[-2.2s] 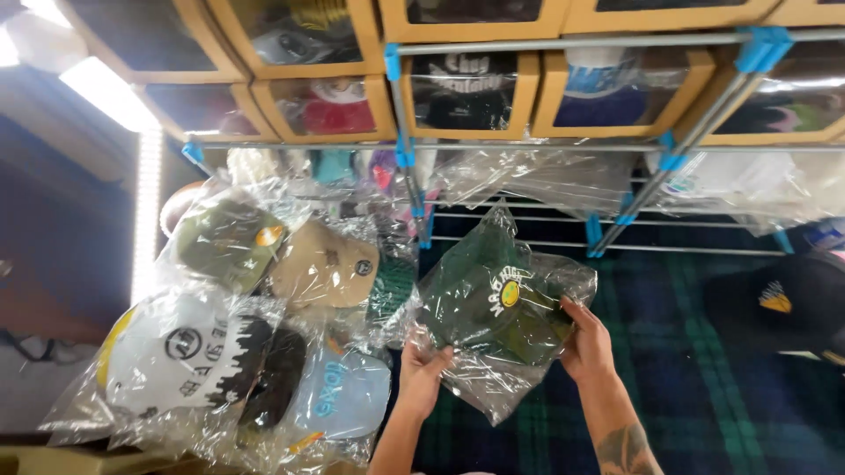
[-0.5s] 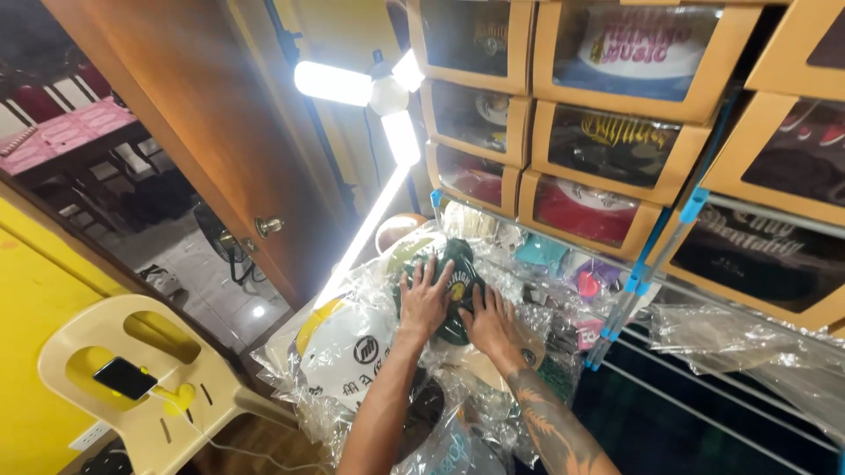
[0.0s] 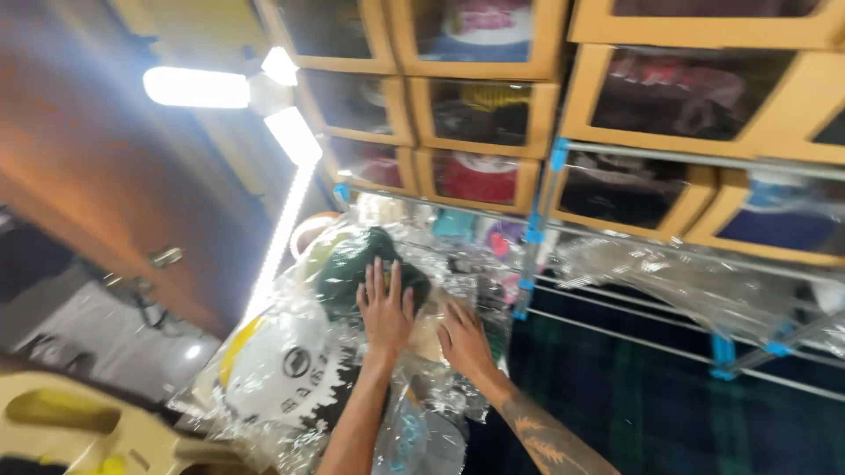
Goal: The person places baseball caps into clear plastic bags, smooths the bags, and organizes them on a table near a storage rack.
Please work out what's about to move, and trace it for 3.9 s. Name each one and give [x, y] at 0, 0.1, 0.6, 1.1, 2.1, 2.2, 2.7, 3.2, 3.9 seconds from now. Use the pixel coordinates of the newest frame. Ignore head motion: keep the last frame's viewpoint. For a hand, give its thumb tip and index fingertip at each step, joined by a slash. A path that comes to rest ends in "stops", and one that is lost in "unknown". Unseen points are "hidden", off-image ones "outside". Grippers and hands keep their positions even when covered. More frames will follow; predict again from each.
dark green cap in clear bag: [367, 273] [384, 269] stops
stack of clear plastic bags: [673, 284] [673, 284] [673, 284] [669, 279] [683, 284] [681, 287] [688, 292] [682, 308] [658, 283]
left hand: [411, 293]/[401, 264] [440, 308]/[431, 279] [660, 316]/[688, 279] [660, 327]/[652, 290] [694, 299]/[702, 275] [687, 290]/[699, 269] [690, 320]/[701, 274] [663, 286]/[694, 261] [748, 332]/[732, 308]
right hand: [435, 324]/[441, 303] [458, 337]/[461, 321] [666, 354]/[660, 350] [703, 325]/[697, 328] [710, 329]/[698, 341] [711, 334]/[696, 350] [721, 333]/[702, 351] [727, 380]/[707, 393] [766, 334]/[741, 332]

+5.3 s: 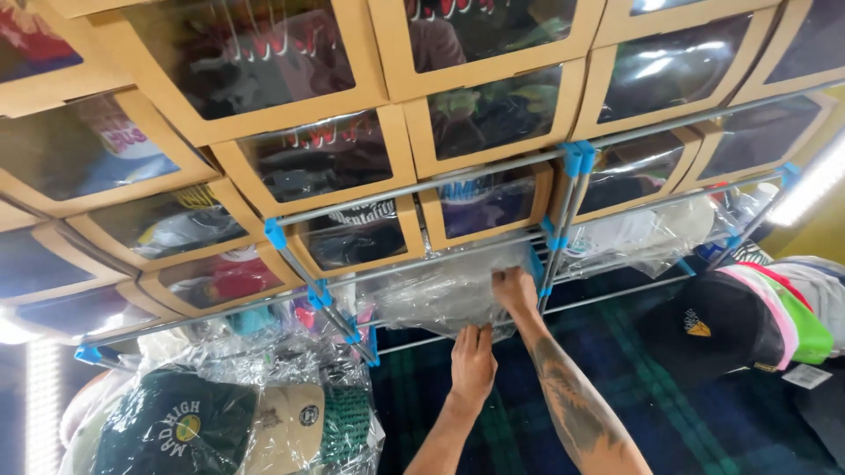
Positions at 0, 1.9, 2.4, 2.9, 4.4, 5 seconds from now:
clear plastic bag: [446, 310] [459, 433] [462, 429] [466, 426] [510, 434] [494, 411]
stack of clear plastic bags: [442, 286] [467, 295] [449, 274] stops
left hand: [473, 344]/[489, 327] outside unknown
right hand: [497, 274]/[503, 287] [480, 324]/[526, 311] [491, 247]/[487, 254] [518, 298]/[515, 305] outside outside

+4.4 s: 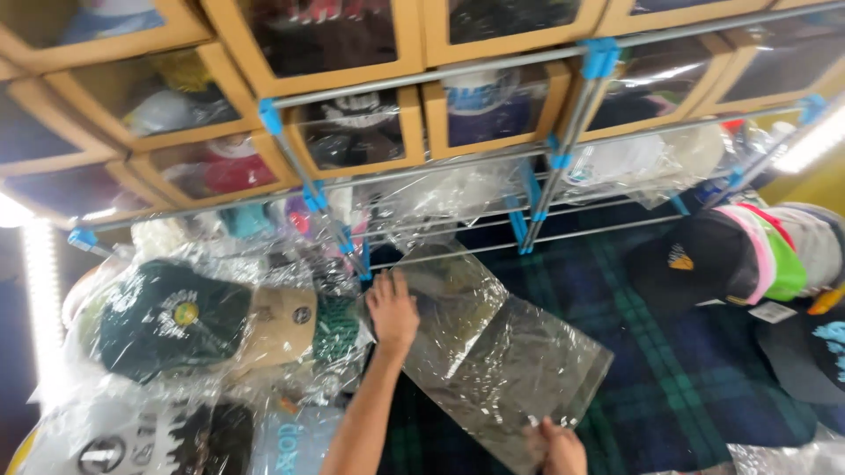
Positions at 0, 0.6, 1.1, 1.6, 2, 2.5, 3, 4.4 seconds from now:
black cap with orange logo: [685, 261] [685, 261] [685, 261] [685, 261] [685, 261] [696, 261] [681, 263] [542, 445]
clear plastic bag: [491, 350] [478, 329] [471, 329] [475, 340] [465, 323] [465, 323] hidden [459, 319]
left hand: [412, 296]/[396, 268] [499, 430]/[489, 384] [471, 382]/[470, 387] [473, 410]/[470, 410] [539, 360]/[532, 347] [643, 277]/[614, 271] [637, 269]/[629, 276] [460, 382]/[465, 391]
right hand: [543, 419]/[534, 426] [521, 417]/[518, 430] [529, 413]/[522, 418] [537, 422]/[533, 429] [600, 378]/[596, 388] [730, 280]/[756, 275] [725, 261]/[749, 254] [584, 434]/[576, 405]

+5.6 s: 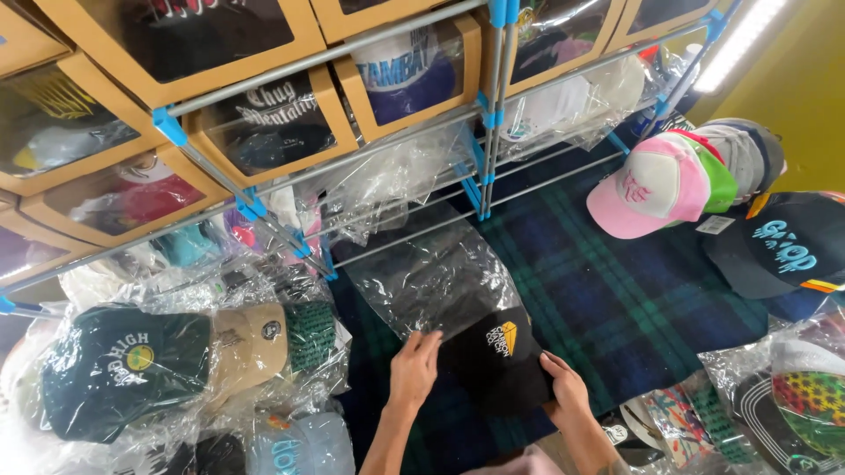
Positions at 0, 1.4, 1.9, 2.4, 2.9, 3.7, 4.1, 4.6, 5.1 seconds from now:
black cap with orange logo: [495, 354] [444, 333] [451, 330] [465, 290] [454, 287] [446, 287] [450, 291] [449, 294] [443, 294]
clear plastic bag: [429, 280] [440, 313] [472, 331] [487, 320] [469, 327] [470, 324] [461, 325] [470, 332] [473, 349]
left hand: [436, 343]/[440, 333] [523, 389]/[500, 342] [587, 384]/[594, 389] [489, 392]/[432, 386] [443, 404]/[456, 400] [447, 325]/[429, 303] [462, 354]/[443, 327] [419, 337]/[392, 320] [390, 332]/[387, 313]
right hand: [541, 355]/[540, 350] [497, 350]/[495, 339] [503, 376]/[499, 331] [511, 341]/[510, 305] [494, 288]/[500, 292] [530, 368]/[557, 383] [484, 329]/[492, 296] [505, 303]/[511, 305] [525, 288]/[513, 269]

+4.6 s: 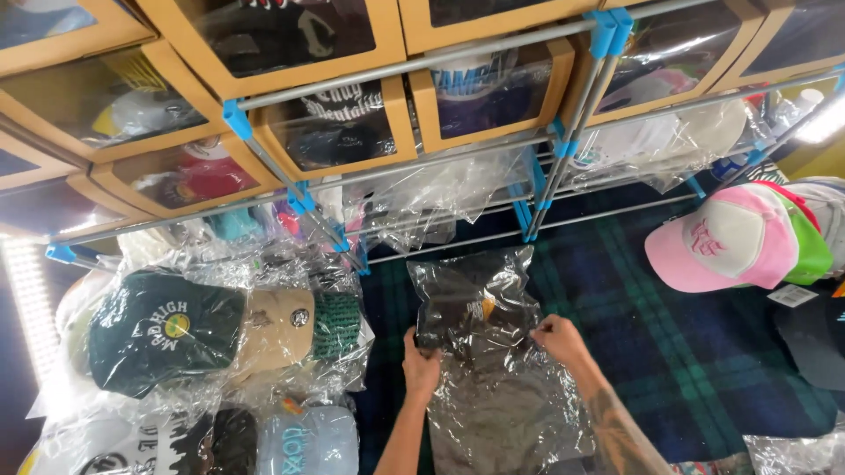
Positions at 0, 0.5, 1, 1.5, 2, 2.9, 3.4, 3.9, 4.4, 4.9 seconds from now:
black cap with orange logo: [475, 311] [470, 320] [478, 278] [484, 371] [487, 364] [489, 372] [500, 349] [483, 382] [272, 404] [190, 469]
clear plastic bag: [491, 356] [493, 385] [483, 297] [482, 363] [484, 356] [490, 363] [504, 342] [478, 376] [269, 401] [188, 462]
left hand: [438, 351]/[413, 327] [411, 347]/[411, 326] [401, 310]/[408, 304] [459, 419]/[446, 386] [480, 392]/[458, 356] [440, 378]/[438, 374] [450, 378]/[440, 386] [432, 402]/[421, 401] [237, 472]/[215, 451] outside
right hand: [532, 331]/[538, 335] [559, 327]/[549, 305] [570, 289]/[570, 290] [539, 401]/[541, 379] [508, 378]/[535, 346] [548, 369]/[556, 378] [559, 349]/[556, 331] [549, 372]/[541, 365] [345, 332]/[336, 321] [234, 378]/[229, 358]

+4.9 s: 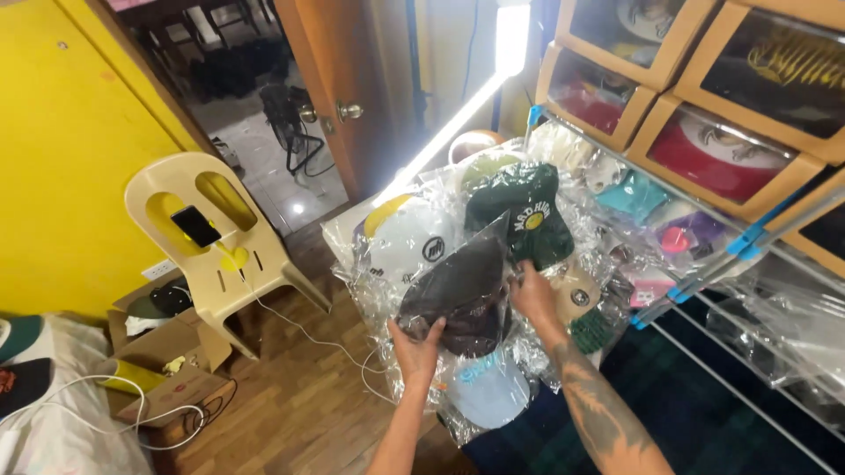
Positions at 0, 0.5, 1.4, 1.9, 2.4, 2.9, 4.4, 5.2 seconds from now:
black cap with orange logo: [458, 301] [460, 290] [465, 302] [476, 311] [494, 314] hidden hidden hidden
clear plastic bag: [458, 296] [459, 286] [464, 299] [476, 312] [497, 313] hidden hidden hidden
stack of clear plastic bags: [786, 317] [786, 317] [786, 317] [786, 317] [786, 317] [815, 363] [818, 371] [798, 356]
left hand: [454, 316]/[400, 315] [456, 314]/[411, 284] [478, 311]/[455, 272] [487, 318]/[470, 280] [640, 391]/[636, 351] [809, 403]/outside [837, 345]/[832, 345] outside
right hand: [510, 282]/[517, 267] [492, 285]/[496, 269] [495, 303]/[505, 279] [561, 360]/[572, 338] [698, 444]/[698, 433] outside outside outside

